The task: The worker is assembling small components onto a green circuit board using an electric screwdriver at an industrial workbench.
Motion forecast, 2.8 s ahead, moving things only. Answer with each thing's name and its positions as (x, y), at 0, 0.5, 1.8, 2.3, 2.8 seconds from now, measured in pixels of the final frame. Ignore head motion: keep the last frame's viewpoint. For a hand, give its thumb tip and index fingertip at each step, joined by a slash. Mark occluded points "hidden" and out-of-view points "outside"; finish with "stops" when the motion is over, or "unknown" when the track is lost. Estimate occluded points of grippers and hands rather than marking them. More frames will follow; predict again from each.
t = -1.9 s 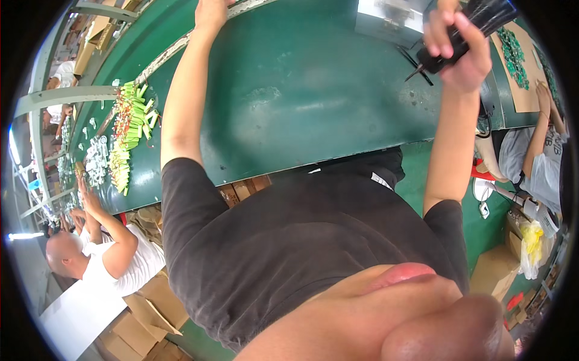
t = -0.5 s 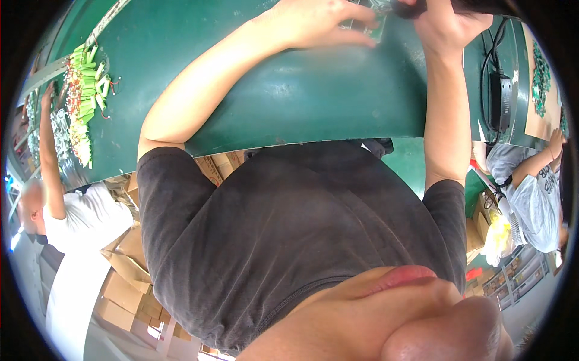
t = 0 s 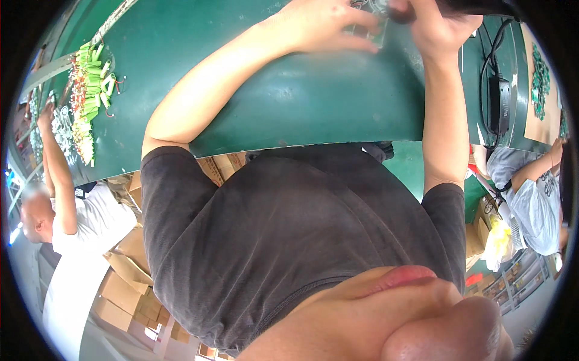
black electric screwdriver: (457, 6) (464, 8) outside (516, 43) hidden
clear housing with green circuit board: (377, 21) (379, 21) (362, 6) stops

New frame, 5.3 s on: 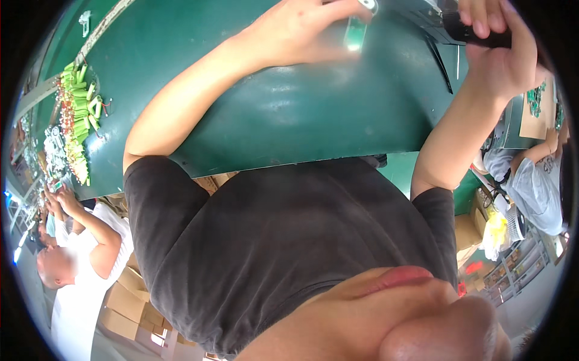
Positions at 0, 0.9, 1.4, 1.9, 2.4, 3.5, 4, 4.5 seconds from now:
black electric screwdriver: (493, 32) (437, 6) (482, 5) outside hidden (446, 3) outside (490, 35)
clear housing with green circuit board: (359, 23) (353, 29) outside hidden hidden hidden hidden hidden
clear housing with green circuit board: hidden hidden hidden hidden (350, 10) (361, 28) hidden hidden
left hand: (354, 51)/(372, 17) (357, 61)/(359, 38) outside unknown

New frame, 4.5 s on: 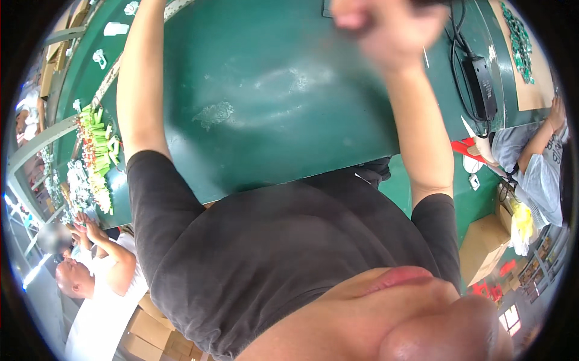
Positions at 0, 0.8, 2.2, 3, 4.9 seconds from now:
black electric screwdriver: (421, 4) outside outside (392, 6) hidden
left hand: outside (318, 73)/(311, 56) (321, 65)/(305, 46) (321, 63)/(305, 44) (325, 65)/(312, 46)

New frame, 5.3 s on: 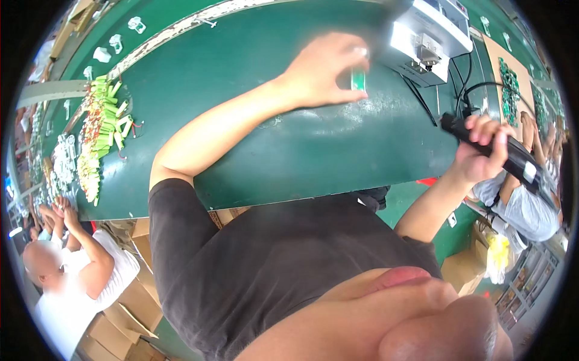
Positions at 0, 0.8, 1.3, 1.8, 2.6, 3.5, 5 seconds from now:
black electric screwdriver: (502, 152) (487, 144) (463, 59) (447, 56) (429, 55) (390, 78) (460, 57)
clear housing with green circuit board: hidden hidden (367, 72) (366, 85) (365, 84) (366, 87) hidden
left hand: (361, 90)/(360, 65) outside (365, 105)/(368, 93) (362, 105)/(363, 93) (362, 104)/(364, 91) (362, 106)/(366, 94) (369, 102)/(365, 91)
right hand: (503, 138)/(499, 130) (462, 123)/(480, 113) (471, 21)/(478, 15) (441, 48)/(441, 39) (411, 37)/(422, 29) (383, 34)/(394, 26) (471, 27)/(484, 12)

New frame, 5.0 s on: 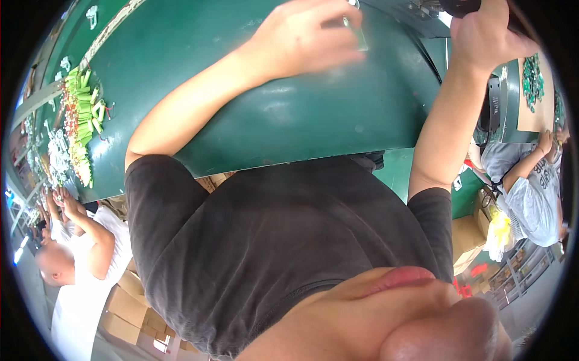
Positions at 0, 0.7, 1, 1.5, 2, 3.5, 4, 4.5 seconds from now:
black electric screwdriver: (484, 9) (435, 4) (431, 6) outside outside hidden (412, 2) (401, 1)
clear housing with green circuit board: (356, 27) (348, 34) (349, 36) (347, 35) hidden hidden hidden hidden
left hand: (357, 53)/(350, 39) (344, 58)/(342, 32) (346, 58)/(344, 31) (348, 58)/(348, 32) outside (337, 53)/(341, 32) (340, 53)/(344, 35) unknown

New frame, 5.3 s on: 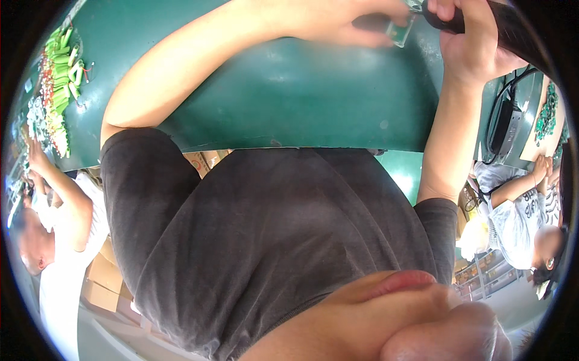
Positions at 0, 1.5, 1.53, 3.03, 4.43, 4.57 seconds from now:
black electric screwdriver: (502, 27) (503, 33) (503, 33) (503, 34) (506, 40) (507, 40)
left hand: (384, 38)/(398, 17) (385, 37)/(417, 11) (384, 37)/(415, 12) (382, 38)/(405, 22) (383, 36)/(410, 13) (385, 37)/(412, 9)

